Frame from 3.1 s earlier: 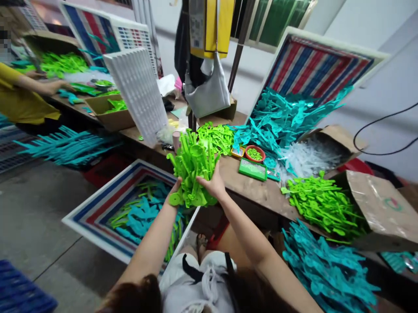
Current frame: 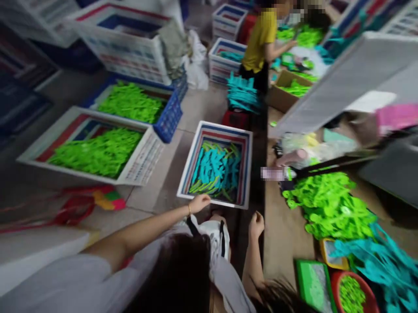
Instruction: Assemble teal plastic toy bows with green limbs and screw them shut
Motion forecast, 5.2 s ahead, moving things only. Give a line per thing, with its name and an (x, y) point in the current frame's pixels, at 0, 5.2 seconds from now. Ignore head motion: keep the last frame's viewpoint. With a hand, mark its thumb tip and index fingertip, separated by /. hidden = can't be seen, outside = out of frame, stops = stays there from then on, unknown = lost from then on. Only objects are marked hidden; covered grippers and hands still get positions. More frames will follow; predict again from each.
left hand: (210, 198)/(209, 200) (91, 157)/(90, 156)
right hand: (256, 212)/(253, 211) (92, 157)/(94, 160)

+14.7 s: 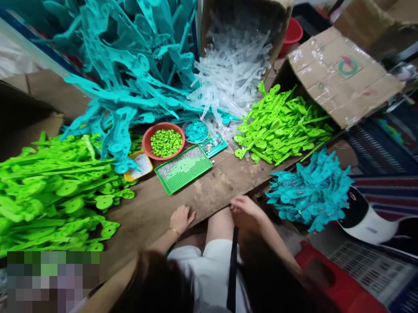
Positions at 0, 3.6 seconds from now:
right hand: (227, 192)/(226, 190) (222, 183)/(225, 172)

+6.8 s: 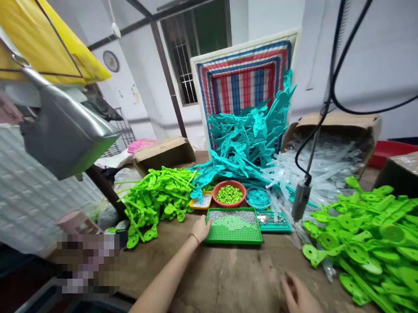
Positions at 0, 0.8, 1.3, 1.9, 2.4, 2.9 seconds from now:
green screw tray: (233, 226) (222, 243) (207, 245) (212, 254) (212, 274) (208, 311)
left hand: (210, 220)/(208, 222) (191, 239)/(193, 243) (175, 241)/(176, 250) (189, 230)/(191, 233) (197, 232)/(198, 235) (231, 259)/(239, 254)
right hand: (280, 267)/(281, 265) (250, 245)/(249, 242) (240, 233)/(240, 230) (246, 253)/(239, 241) (246, 258)/(231, 243) (232, 312)/(237, 312)

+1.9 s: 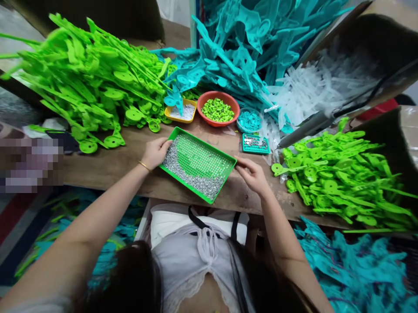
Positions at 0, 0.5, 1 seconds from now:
green screw tray: (197, 164) (195, 176) (192, 197)
left hand: (170, 142)/(171, 145) (180, 145)/(180, 148) (217, 170)/(225, 166)
right hand: (237, 169)/(231, 159) (234, 172)/(223, 160) (215, 200)/(218, 199)

